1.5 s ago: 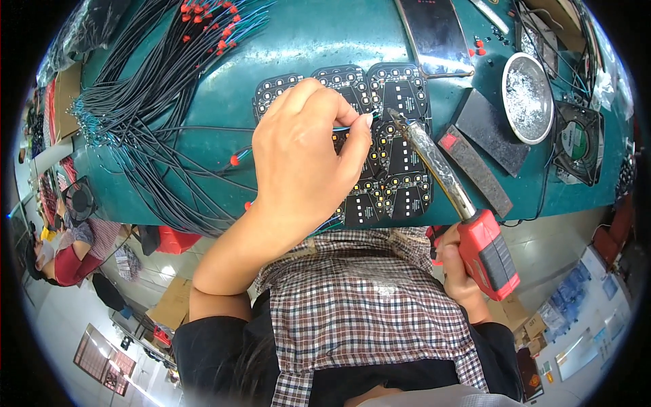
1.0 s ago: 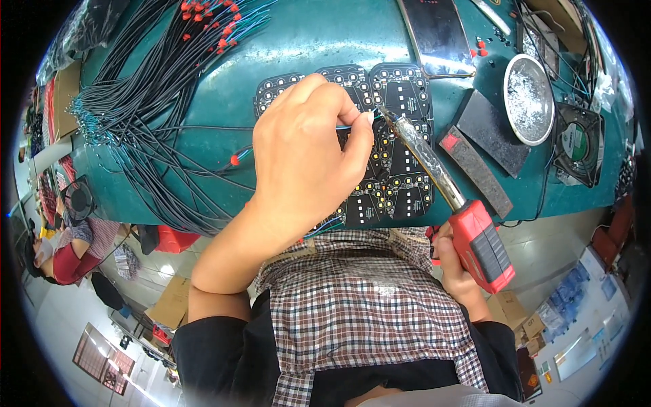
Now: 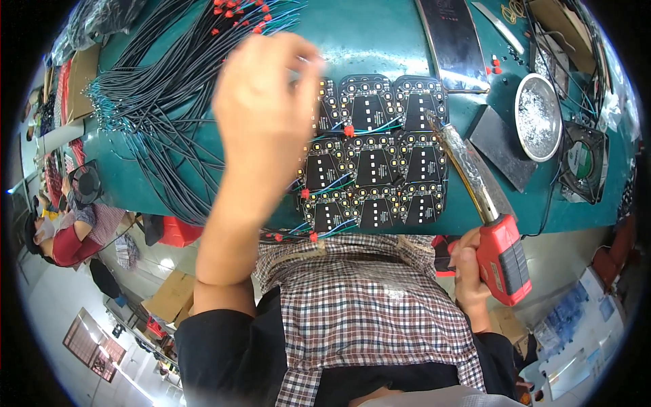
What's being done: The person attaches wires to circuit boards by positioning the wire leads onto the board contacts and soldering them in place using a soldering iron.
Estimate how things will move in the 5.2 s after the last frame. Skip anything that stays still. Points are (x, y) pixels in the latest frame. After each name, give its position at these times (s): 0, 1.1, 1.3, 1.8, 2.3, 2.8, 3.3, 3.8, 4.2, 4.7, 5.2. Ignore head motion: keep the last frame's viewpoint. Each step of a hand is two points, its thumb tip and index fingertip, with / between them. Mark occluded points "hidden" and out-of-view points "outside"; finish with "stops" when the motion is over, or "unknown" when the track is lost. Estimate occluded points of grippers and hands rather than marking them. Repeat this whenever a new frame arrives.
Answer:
red soldering gun: (492, 221) (467, 248) (461, 246) (460, 244) (465, 251) (460, 247) (479, 248) (483, 248) (482, 252) (455, 252) (450, 244)
black cable with red grommet: hidden (281, 159) (280, 161) (282, 159) (284, 157) (283, 155) (316, 138) stops
black cable with red grommet: hidden hidden hidden hidden hidden hidden hidden (245, 34) (345, 171) (284, 179) (282, 171)
left hand: (316, 67)/(303, 61) (382, 166)/(368, 170) (382, 164)/(368, 169) unknown
right hand: (455, 249)/(460, 246) (435, 276)/(445, 263) (432, 275)/(441, 263) (432, 273)/(440, 263) (434, 278)/(445, 266) (433, 278)/(441, 266) (443, 274)/(449, 267) (447, 273)/(450, 268) (446, 276)/(452, 269) (431, 277)/(439, 268) (429, 269)/(436, 263)

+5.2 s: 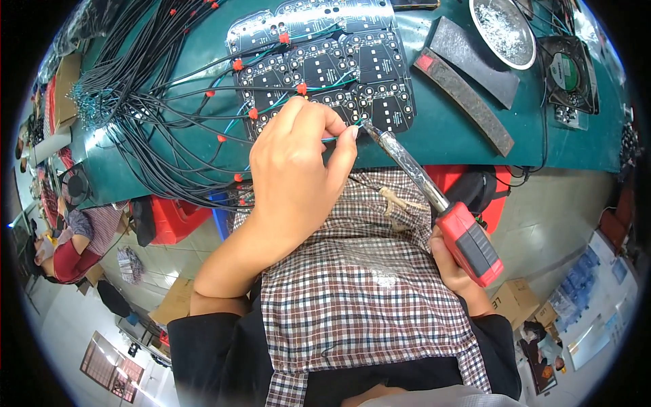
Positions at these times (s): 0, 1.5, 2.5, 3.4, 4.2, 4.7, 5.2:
red soldering gun: (447, 210) (459, 214) (515, 211) (555, 218) (636, 227) (565, 162) (558, 169)
black circuit board panel: (320, 71) (320, 71) (319, 66) (298, 168) (271, 193) stops
black cable with red grommet: (261, 89) (261, 89) (243, 93) hidden hidden hidden hidden
small bunch of black cables: hidden hidden hidden hidden (196, 16) (218, 54) (217, 73)
left hand: (347, 135)/(332, 135) (346, 136)/(336, 135) (327, 139)/(331, 121) (303, 198)/(324, 172) (204, 37)/(194, 34) (221, 58)/(217, 48) (201, 18)/(192, 14)
right hand: (426, 242)/(433, 233) (429, 246)/(436, 236) (471, 230)/(469, 228) (511, 222)/(502, 223) (607, 224)/(621, 228) (543, 194)/(550, 196) (532, 201)/(537, 195)

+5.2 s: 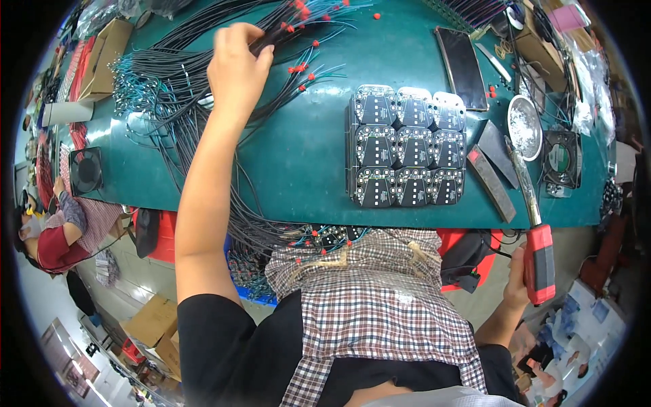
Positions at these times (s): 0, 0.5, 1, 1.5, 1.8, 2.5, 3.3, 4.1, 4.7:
red soldering gun: (537, 226) (528, 223) (519, 230) (503, 248) (472, 260) (445, 254) stops
small bunch of black cables: (270, 107) (286, 109) (246, 120) (268, 114) stops
black cable with red grommet: hidden hidden hidden (254, 160) (268, 183) stops
left hand: (267, 47)/(260, 39) (307, 114)/(294, 87) (327, 102)/(323, 93) (340, 165)/(338, 161) (350, 193)/(346, 190) (351, 195)/(340, 198) stops
right hand: (514, 251)/(519, 246) (504, 248)/(509, 243) (490, 253)/(495, 249) (472, 272)/(473, 272) (440, 287)/(446, 277) (426, 285)/(432, 272) stops

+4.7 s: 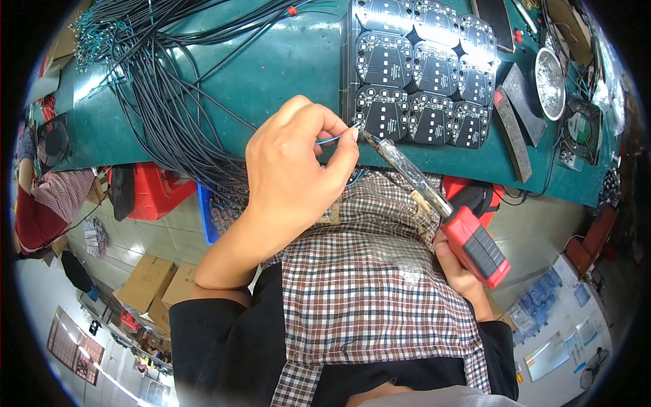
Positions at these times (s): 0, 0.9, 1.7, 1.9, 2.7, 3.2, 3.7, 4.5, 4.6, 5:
red soldering gun: (452, 214) (482, 213) (485, 202) (470, 198) (448, 184) (462, 194) (451, 196) (455, 192) (451, 189) (448, 186)
black cable with red grommet: (244, 121) (306, 178) stops
black cable with red grommet: hidden (278, 18) (288, 67) (304, 92) (315, 97) (314, 100) (320, 103) (321, 104) (323, 103) (329, 103)
left hand: (349, 135)/(334, 137) (298, 17)/outside (318, 62)/(318, 58) (331, 88)/(328, 83) (345, 93)/(330, 95) (345, 96)/(335, 95) (347, 107)/(339, 100) (345, 100)/(334, 98) (343, 99)/(331, 99) (339, 94)/(328, 98)
right hand: (427, 252)/(436, 235) (443, 242)/(448, 235) (444, 233)/(447, 224) (430, 234)/(437, 219) (419, 224)/(427, 208) (424, 232)/(436, 212) (421, 236)/(431, 218) (422, 232)/(432, 212) stops

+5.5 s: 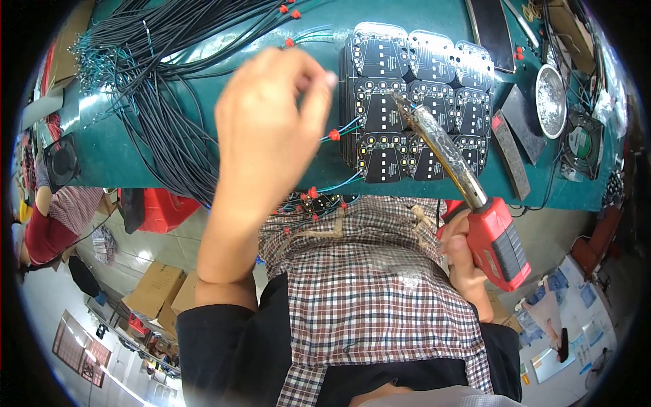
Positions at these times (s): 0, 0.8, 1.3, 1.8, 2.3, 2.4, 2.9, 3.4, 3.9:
red soldering gun: (482, 207) (478, 194) (470, 194) (464, 190) (479, 197) (480, 198) (467, 192) (481, 200) (493, 196)
black cable with red grommet: (229, 70) (279, 85) (236, 89) (236, 89) (234, 85) (237, 85) (235, 84) (234, 84) (251, 89)
left hand: (324, 82)/(311, 85) (313, 62)/(299, 70) (349, 82)/(331, 84) (347, 84)/(329, 85) (347, 86)/(333, 83) (346, 90)/(339, 85) (342, 95)/(337, 89) (342, 97)/(337, 91) (310, 11)/(299, 5)
right hand: (437, 241)/(443, 229) (434, 231)/(439, 217) (429, 235)/(438, 214) (426, 232)/(434, 212) (433, 236)/(440, 216) (434, 237)/(442, 217) (429, 238)/(439, 219) (436, 236)/(442, 222) (455, 227)/(457, 230)

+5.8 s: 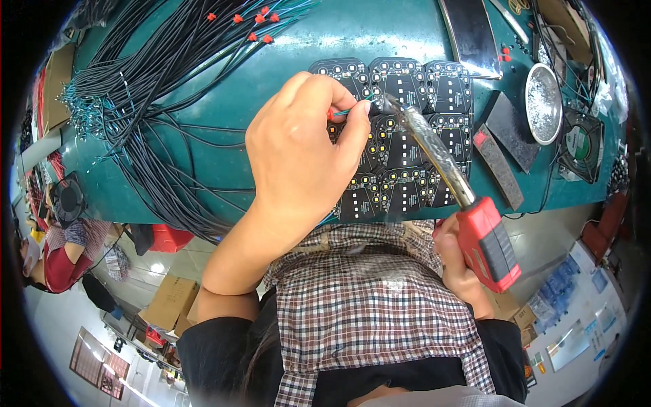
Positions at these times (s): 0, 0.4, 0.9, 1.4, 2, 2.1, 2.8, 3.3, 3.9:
red soldering gun: (470, 207) (469, 209) (461, 207) (480, 210) (488, 215) (488, 216) (452, 229) (446, 222) (457, 229)
black cable with red grommet: (332, 115) (331, 121) (332, 122) (330, 125) (269, 142) stops
black cable with red grommet: hidden hidden hidden hidden (248, 43) (253, 52) (331, 163) stops
left hand: (356, 109)/(340, 113) (360, 117)/(350, 115) (358, 118)/(347, 117) (352, 106)/(338, 101) (280, 32)/(266, 31) (286, 42)/(273, 40) (354, 150)/(338, 158) (352, 150)/(337, 158) (358, 155)/(347, 157)
right hand: (431, 244)/(438, 227) (430, 245)/(438, 228) (426, 244)/(435, 226) (437, 242)/(441, 233) (448, 242)/(450, 242) (449, 242)/(451, 244) (425, 262)/(433, 248) (421, 256)/(427, 244) (427, 262)/(436, 247)

